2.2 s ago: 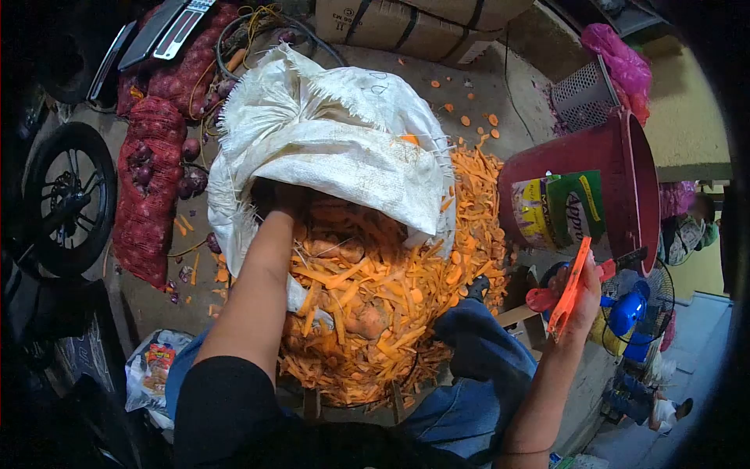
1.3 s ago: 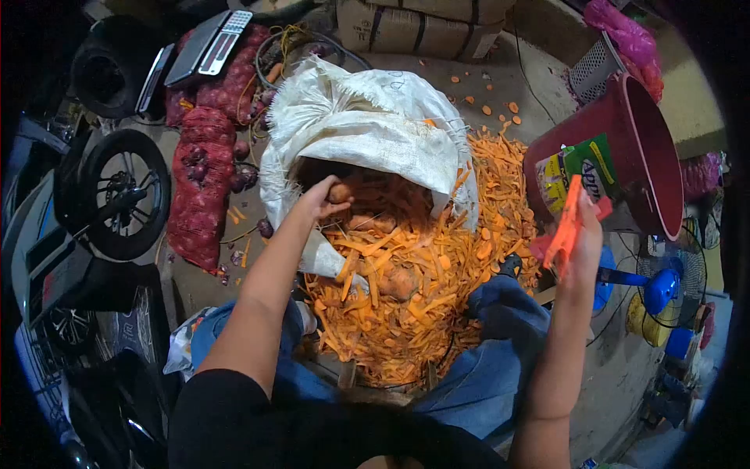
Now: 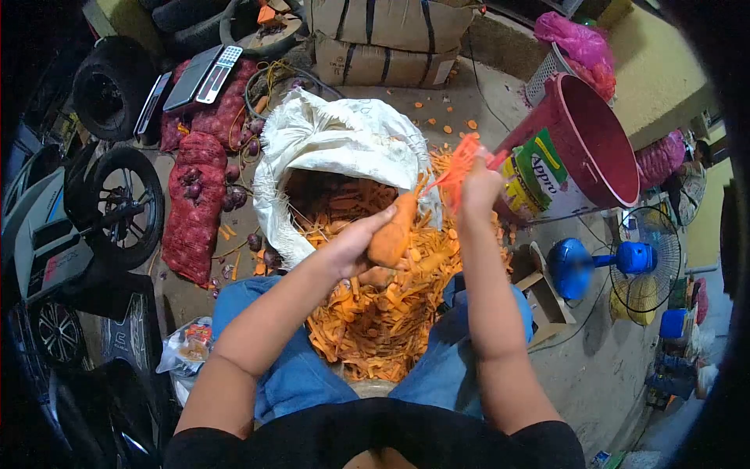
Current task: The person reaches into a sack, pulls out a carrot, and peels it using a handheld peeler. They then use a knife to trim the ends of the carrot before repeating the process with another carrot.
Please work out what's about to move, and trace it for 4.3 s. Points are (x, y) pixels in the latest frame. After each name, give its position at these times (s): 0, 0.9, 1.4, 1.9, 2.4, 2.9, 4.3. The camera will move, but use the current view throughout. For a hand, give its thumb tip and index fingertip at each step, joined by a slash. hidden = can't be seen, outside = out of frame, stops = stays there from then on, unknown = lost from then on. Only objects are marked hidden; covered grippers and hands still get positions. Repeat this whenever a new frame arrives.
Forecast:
orange plastic peeler: (457, 168) (474, 167) (480, 162) (486, 162) (453, 168) (463, 164) (397, 202)
red-handled knife: (502, 157) (512, 162) (516, 159) (524, 161) (491, 161) (501, 157) (445, 170)
short carrot: (394, 231) (409, 241) (410, 241) (411, 242) (407, 235) (411, 242) (388, 233)
left hand: (388, 208)/(408, 226) (400, 212)/(418, 229) (402, 211)/(421, 227) (402, 214)/(420, 234) (404, 213)/(421, 230) (404, 217)/(423, 233) (390, 198)/(410, 209)
right hand: (475, 150)/(465, 158) (491, 149)/(478, 160) (493, 148)/(482, 155) (502, 151)/(492, 156) (481, 151)/(472, 157) (487, 151)/(479, 155) (431, 165)/(426, 171)

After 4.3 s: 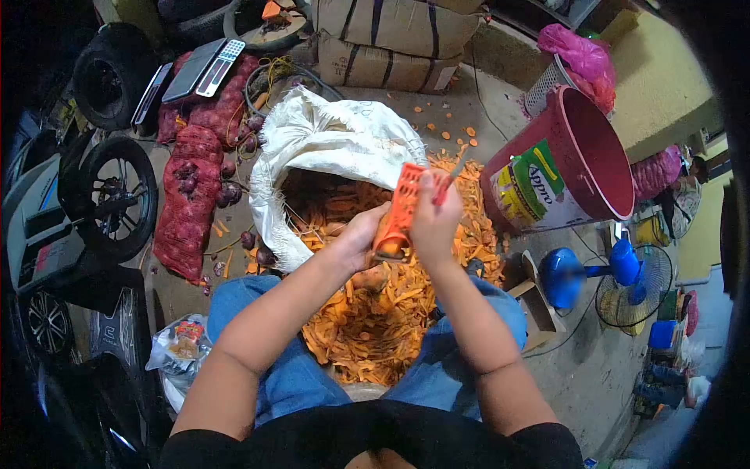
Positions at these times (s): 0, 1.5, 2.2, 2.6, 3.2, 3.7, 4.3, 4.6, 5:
orange plastic peeler: (401, 208) (427, 189) (413, 198) (398, 206) (402, 201) (402, 201) (445, 176) (438, 180) (422, 187)
red-handled knife: (450, 177) (476, 171) (456, 168) (446, 175) (447, 171) (448, 171) (496, 162) (492, 162) (476, 167)
short carrot: (388, 238) (391, 221) (399, 241) (388, 237) (392, 236) (392, 235) (405, 247) (388, 217) (386, 215)
left hand: (391, 203)/(411, 214) (388, 200)/(410, 210) (398, 209)/(419, 222) (387, 199)/(410, 213) (392, 204)/(411, 217) (391, 205)/(411, 216) (401, 215)/(420, 234) (379, 191)/(403, 201) (383, 190)/(407, 200)
right hand: (436, 172)/(431, 178) (456, 165)/(447, 168) (448, 160)/(442, 167) (435, 168)/(428, 173) (432, 166)/(427, 172) (436, 165)/(429, 172) (477, 156)/(468, 161) (465, 153)/(456, 157) (455, 159)/(440, 164)

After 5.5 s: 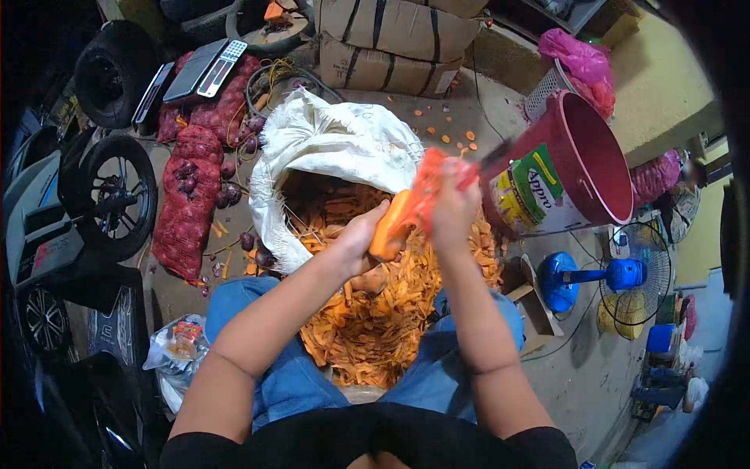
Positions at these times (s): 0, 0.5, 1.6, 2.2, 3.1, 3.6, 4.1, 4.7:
orange plastic peeler: (424, 190) (481, 174) (484, 172) (415, 234) (397, 231) (400, 236) (415, 220) (412, 226)
red-handled knife: (475, 170) (517, 174) (522, 172) (416, 196) (419, 171) (396, 196) (423, 201) (419, 195)
short carrot: (390, 226) (407, 262) (391, 237) (368, 193) (387, 193) (366, 190) (412, 260) (374, 212)
left hand: (386, 201)/(411, 214) (406, 228)/(416, 252) (394, 211)/(412, 224) (382, 204)/(370, 187) (377, 215)/(374, 187) (372, 212)/(363, 184) (405, 267)/(413, 236) (386, 221)/(385, 199)
right hand: (451, 165)/(442, 171) (495, 161)/(486, 165) (499, 161)/(488, 163) (413, 209)/(418, 209) (393, 190)/(384, 187) (407, 212)/(408, 202) (413, 213)/(414, 212) (415, 200)/(411, 202)

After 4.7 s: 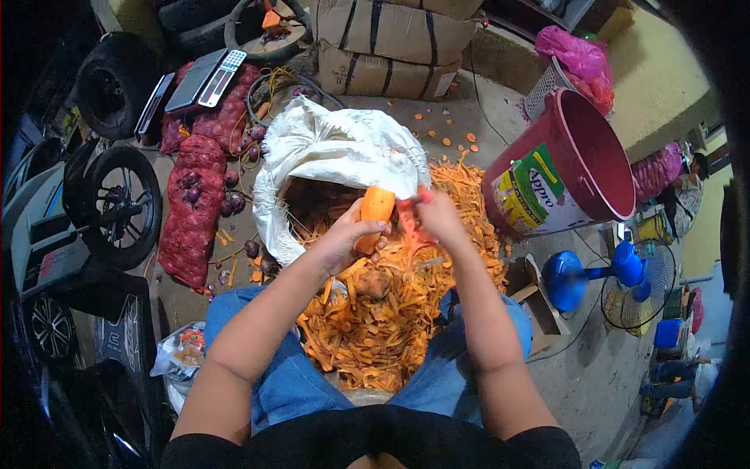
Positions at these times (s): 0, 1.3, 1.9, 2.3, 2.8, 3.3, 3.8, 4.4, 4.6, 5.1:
orange plastic peeler: (414, 230) (574, 205) (504, 180) (495, 180) (489, 182) (483, 181) (479, 186) (483, 182) (491, 188) (500, 206)
red-handled knife: (420, 198) (609, 213) (554, 165) (540, 160) (532, 159) (523, 157) (519, 160) (527, 160) (534, 165) (547, 191)
long thick carrot: hidden hidden hidden hidden hidden hidden hidden (305, 201) (329, 209) (399, 246)
left hand: (386, 226)/(385, 204) (307, 251)/(303, 242) (317, 226)/(314, 225) (300, 194)/(300, 186) (289, 189)/(286, 176) (300, 189)/(293, 176) (298, 183)/(298, 169) (305, 209)/(297, 189) (316, 213)/(308, 192) (370, 224)/(401, 223)
right hand: (416, 203)/(412, 206) (599, 191)/(588, 181) (530, 151)/(521, 153) (519, 150)/(510, 155) (510, 152)/(502, 155) (500, 153)/(493, 156) (497, 156)/(491, 160) (505, 155)/(496, 159) (512, 161)/(504, 164) (525, 179)/(515, 177)

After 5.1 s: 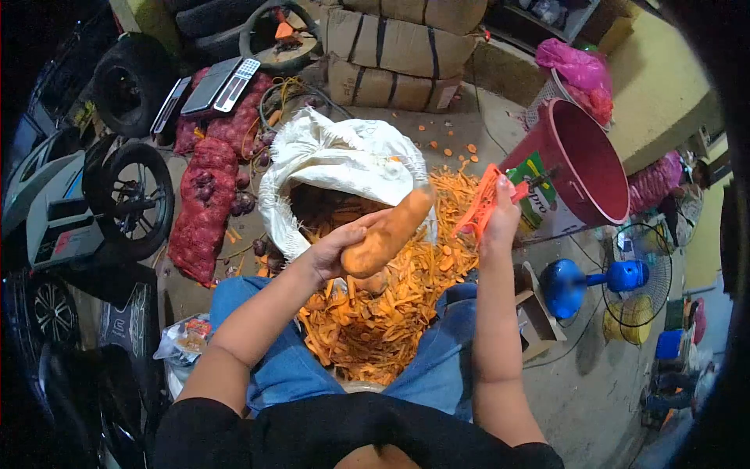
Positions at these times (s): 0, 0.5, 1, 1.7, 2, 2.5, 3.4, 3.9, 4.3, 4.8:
orange plastic peeler: (480, 202) (425, 193) (394, 201) (397, 198) (427, 184) (394, 205) (395, 201) (435, 183) (403, 194) (402, 192)
red-handled knife: (524, 188) (465, 172) (431, 176) (438, 174) (456, 176) (427, 185) (431, 177) (474, 168) (441, 172) (441, 168)
long thick carrot: (388, 233) (382, 218) (381, 214) (381, 222) (393, 235) (380, 233) (380, 229) (386, 232) (378, 224) (378, 222)
left hand: (363, 213)/(391, 215) (373, 202)/(394, 208) (368, 200)/(389, 205) (374, 206)/(394, 215) (384, 215)/(400, 229) (379, 206)/(398, 219) (375, 206)/(394, 216) (383, 210)/(401, 221) (375, 196)/(399, 207) (374, 196)/(394, 204)
right hand: (502, 177)/(495, 176) (445, 168)/(435, 173) (413, 171)/(407, 184) (421, 172)/(417, 179) (449, 169)/(446, 174) (424, 175)/(422, 182) (420, 174)/(419, 181) (462, 162)/(457, 166) (418, 172)/(420, 175) (419, 169)/(415, 172)

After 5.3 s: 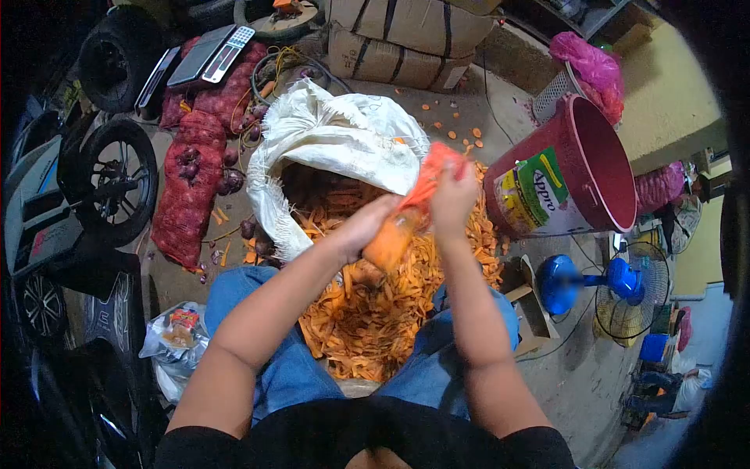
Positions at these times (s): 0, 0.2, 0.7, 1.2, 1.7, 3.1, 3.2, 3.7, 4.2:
orange plastic peeler: (430, 177) (494, 174) (450, 171) (396, 197) (491, 172) (464, 168) (484, 171) (439, 173) (392, 199)
red-handled knife: (462, 168) (527, 175) (491, 157) (444, 172) (524, 175) (498, 163) (514, 168) (482, 157) (444, 179)
long thick carrot: (395, 232) (415, 248) (380, 205) (382, 212) (408, 240) (408, 239) (415, 253) (378, 198) (381, 204)
left hand: (396, 202)/(412, 214) (411, 218)/(428, 231) (373, 180)/(397, 192) (377, 182)/(403, 190) (406, 213)/(424, 233) (406, 210)/(422, 232) (412, 215)/(429, 234) (375, 180)/(392, 190) (380, 176)/(406, 184)
right hand: (454, 159)/(453, 164) (509, 162)/(505, 168) (466, 152)/(461, 154) (419, 169)/(416, 168) (505, 165)/(499, 169) (481, 157)/(478, 163) (496, 161)/(493, 167) (464, 151)/(456, 158) (422, 170)/(415, 174)

